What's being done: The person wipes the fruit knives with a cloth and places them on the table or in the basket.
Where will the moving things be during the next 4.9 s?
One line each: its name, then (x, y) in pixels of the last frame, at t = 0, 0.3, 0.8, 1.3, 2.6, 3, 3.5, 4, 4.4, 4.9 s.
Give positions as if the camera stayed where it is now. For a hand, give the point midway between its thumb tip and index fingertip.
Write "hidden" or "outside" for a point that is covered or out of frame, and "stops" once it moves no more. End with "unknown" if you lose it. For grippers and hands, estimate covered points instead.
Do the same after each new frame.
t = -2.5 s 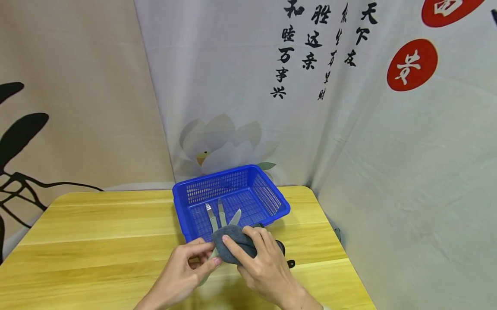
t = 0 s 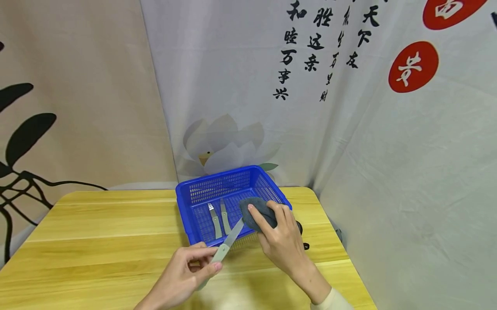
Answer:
pale green-handled fruit knife: (226, 245) (225, 245) (218, 252) (225, 247) (209, 235) (219, 235) (217, 234) (212, 237) (217, 237) (222, 234)
dark grey cloth: (260, 214) (262, 216) (241, 243) (250, 232) (241, 234) (250, 232) (272, 226) (243, 235) (245, 234) (266, 229)
left hand: (219, 258) (218, 258) (220, 257) (221, 256) (205, 236) (204, 237) (200, 236) (208, 237) (207, 236) (204, 236)
right hand: (251, 216) (253, 219) (232, 247) (241, 236) (228, 238) (237, 236) (259, 228) (231, 238) (233, 237) (254, 231)

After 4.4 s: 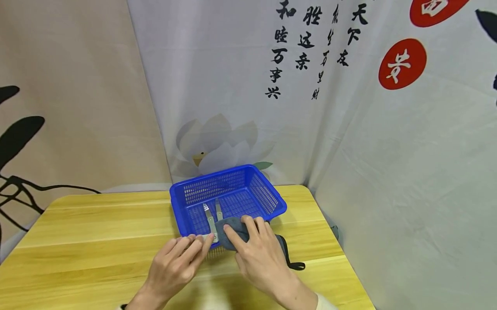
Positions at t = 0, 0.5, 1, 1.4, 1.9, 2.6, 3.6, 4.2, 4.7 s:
dark grey cloth: (239, 233) (260, 228) (254, 227) (236, 233) (251, 230) (256, 228) (250, 231) (263, 226) (236, 233)
right hand: (227, 237) (248, 231) (241, 230) (223, 237) (239, 233) (243, 231) (239, 234) (250, 229) (224, 238)

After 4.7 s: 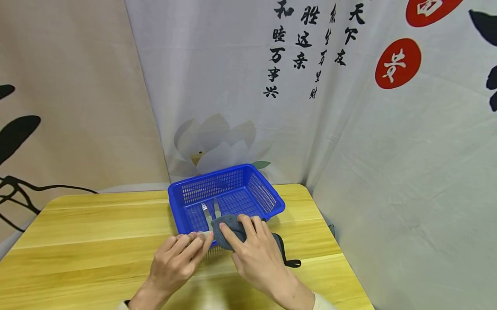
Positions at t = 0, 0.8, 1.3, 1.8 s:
pale green-handled fruit knife: (207, 234) (214, 229) (217, 203) (222, 195)
dark grey cloth: (235, 232) (268, 229) (295, 245) (301, 250)
left hand: (200, 235) (197, 231) (207, 210) (217, 201)
right hand: (223, 237) (257, 232) (286, 244) (293, 251)

